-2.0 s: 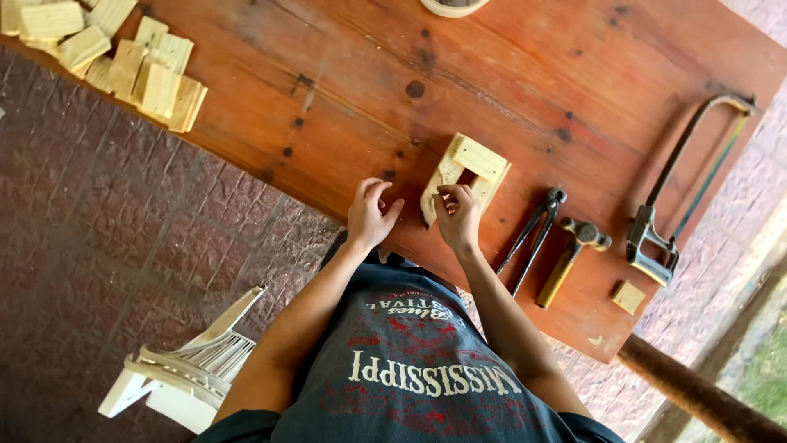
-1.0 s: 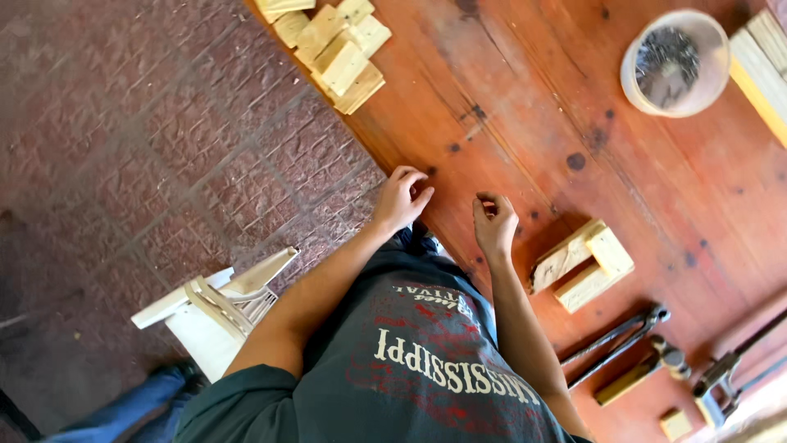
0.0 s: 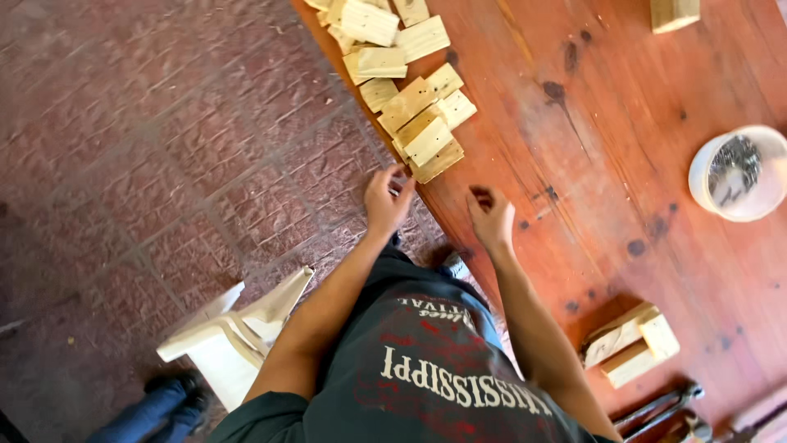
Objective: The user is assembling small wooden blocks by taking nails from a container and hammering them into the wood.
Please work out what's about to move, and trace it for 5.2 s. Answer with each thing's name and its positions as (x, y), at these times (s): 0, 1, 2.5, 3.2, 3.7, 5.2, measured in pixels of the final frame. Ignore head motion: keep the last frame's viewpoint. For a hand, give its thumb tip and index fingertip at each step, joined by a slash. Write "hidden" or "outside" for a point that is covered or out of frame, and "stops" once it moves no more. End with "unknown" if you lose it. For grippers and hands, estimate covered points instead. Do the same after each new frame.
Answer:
small brownish wooden slat with holes: (407, 106) (405, 99) (641, 376) (656, 363) (663, 366) (677, 345)
left hand: (413, 181)/(403, 167) (385, 122)/(378, 108) (602, 357)/(624, 343) (624, 342)/(640, 330) (624, 342)/(643, 332) (673, 247)/(674, 249)
right hand: (469, 194)/(472, 187) (431, 100)/(431, 88) (625, 391)/(641, 388) (633, 376)/(647, 371) (639, 377)/(654, 374) (722, 234)/(728, 228)

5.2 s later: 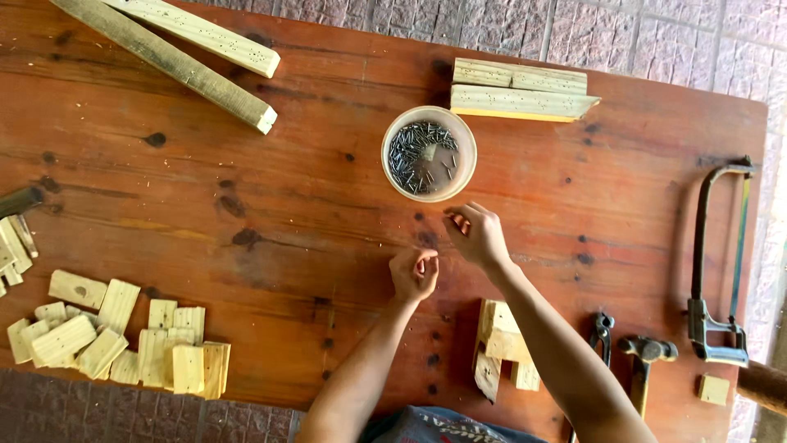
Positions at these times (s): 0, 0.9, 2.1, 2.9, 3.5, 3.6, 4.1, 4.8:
small brownish wooden slat with holes: (507, 346) (507, 346) (531, 364) (537, 354) (529, 351) stops
left hand: (433, 257)/(436, 257) (437, 256)/(436, 257) (508, 376)/(496, 324) (519, 365)/(505, 298) (512, 359)/(500, 301) (511, 356)/(500, 302) (514, 358)/(499, 313) (513, 359)/(500, 311)
right hand: (448, 220)/(446, 213) (457, 226)/(458, 224) (555, 348)/(550, 342) (565, 345)/(563, 337) stops

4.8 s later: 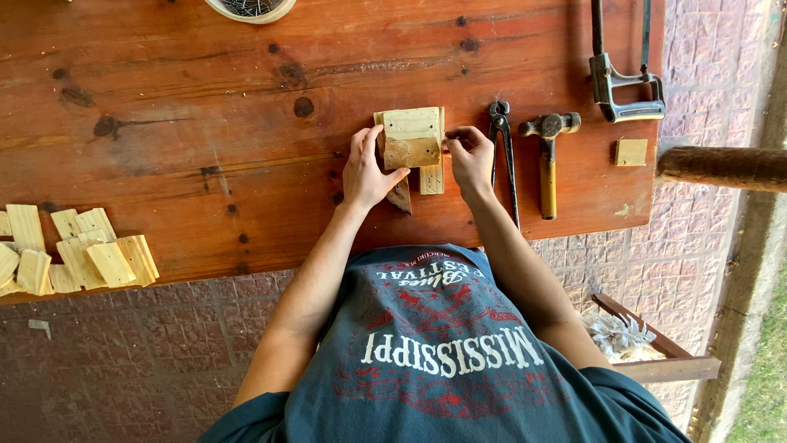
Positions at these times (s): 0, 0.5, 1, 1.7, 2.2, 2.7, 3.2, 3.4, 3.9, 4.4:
small brownish wooden slat with holes: (411, 153) (414, 152) (411, 152) (412, 153) (412, 152) (417, 151) (424, 146) (424, 145) (430, 145) (437, 147)
small steel nail: (444, 140) (446, 143) (447, 142) hidden hidden (437, 156) (434, 152) (434, 148) (437, 150) (440, 151)
left hand: (407, 172)/(381, 126) (417, 184)/(393, 123) (409, 175)/(377, 127) (408, 179)/(382, 137) (406, 175)/(383, 147) (417, 166)/(410, 155) (432, 157)/(433, 152) (433, 159)/(433, 150) (439, 153)/(436, 153) (439, 153)/(439, 152)
right hand: (448, 142)/(445, 134) (452, 146)/(447, 138) (451, 145)/(448, 137) (435, 162)/(446, 148) (442, 163)/(449, 149) (439, 161)/(440, 157) (441, 158)/(440, 155) (431, 152)/(437, 146) (450, 163)/(449, 156) (521, 158)/(529, 153)

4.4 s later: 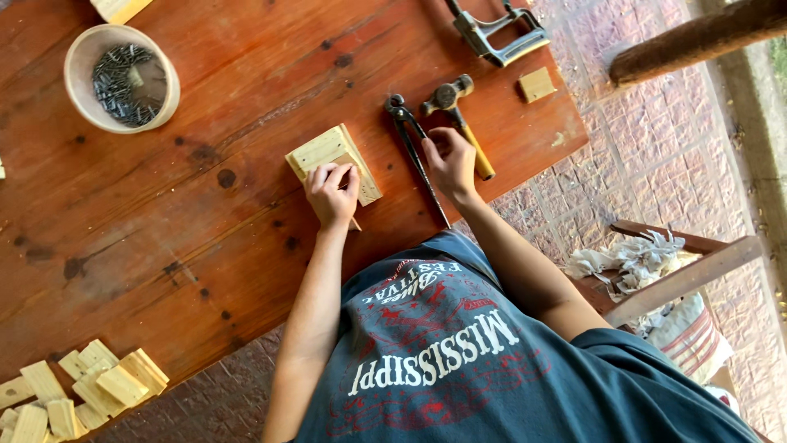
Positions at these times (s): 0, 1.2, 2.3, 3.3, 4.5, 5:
ball-peen hammer with yellow handle: (459, 121) (377, 173) (378, 177) (377, 176) (376, 178) (415, 184)
left hand: (352, 168)/(350, 167) (348, 170)/(347, 171) (349, 174)/(349, 171) (349, 174)/(347, 171) (364, 183)/(327, 148) (366, 185)/(320, 148)
right hand: (425, 140)/(430, 132) (380, 192)/(395, 189) (379, 195)/(395, 194) (378, 195)/(392, 191) (377, 198)/(394, 196) (376, 198)/(394, 197)

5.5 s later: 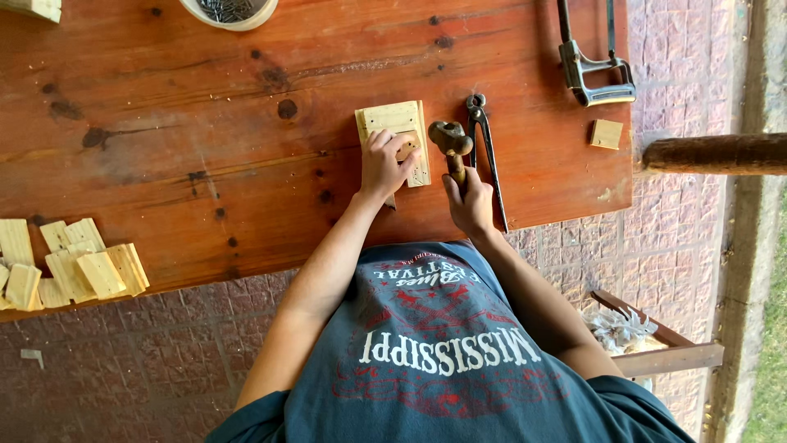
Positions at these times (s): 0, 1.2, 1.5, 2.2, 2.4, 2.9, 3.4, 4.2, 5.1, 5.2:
ball-peen hammer with yellow handle: (454, 156) (527, 147) (530, 142) (537, 150) stops
left hand: (423, 149)/(414, 142) (497, 173)/(504, 159) (496, 177)/(504, 161) (375, 158)/(374, 147) (315, 133)/(312, 124) (258, 81)/(251, 71) (259, 78)/(251, 66) (257, 76)/(250, 67) (263, 80)/(259, 76) (266, 81)/(262, 76)
right hand: (448, 175)/(457, 180) (521, 166)/(538, 155) (523, 164)/(542, 149) (398, 152)/(392, 149) (346, 134)/(338, 132) (263, 70)/(256, 64) outside (249, 1)/outside (385, 112)/(380, 102) (389, 116)/(383, 106)

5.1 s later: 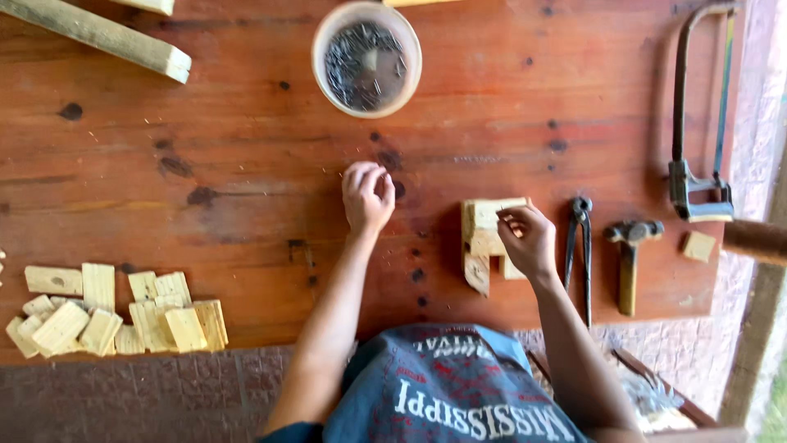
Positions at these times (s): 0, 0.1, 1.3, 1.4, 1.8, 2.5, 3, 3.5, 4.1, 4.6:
small brownish wooden slat with holes: (489, 242) (489, 242) (500, 235) (501, 235) (500, 235) (502, 237) (508, 244) stops
ball-peen hammer with yellow handle: (630, 261) (630, 261) (630, 261) (630, 261) (630, 261) (630, 261) (630, 261) (630, 252) (610, 246) (506, 259)
small steel nail: (499, 215) (502, 218) (480, 240) (481, 241) (480, 241) (481, 244) (491, 247) (488, 243) (496, 250) (481, 247)
left hand: (386, 175)/(384, 172) (389, 176)/(387, 172) (488, 258)/(479, 237) (488, 257)/(480, 236) (485, 257)/(479, 237) (483, 249)/(484, 245) (488, 247)/(491, 247) (486, 245)/(488, 244) (492, 248)/(495, 250) (478, 249)/(480, 250)
right hand: (503, 222)/(501, 213) (506, 227)/(504, 217) (487, 239)/(485, 237) (487, 242)/(485, 241) (487, 243)/(485, 242) (487, 251)/(480, 246) (531, 262)/(528, 258) (610, 264)/(648, 260) (600, 263)/(603, 274) (506, 283)/(522, 284)

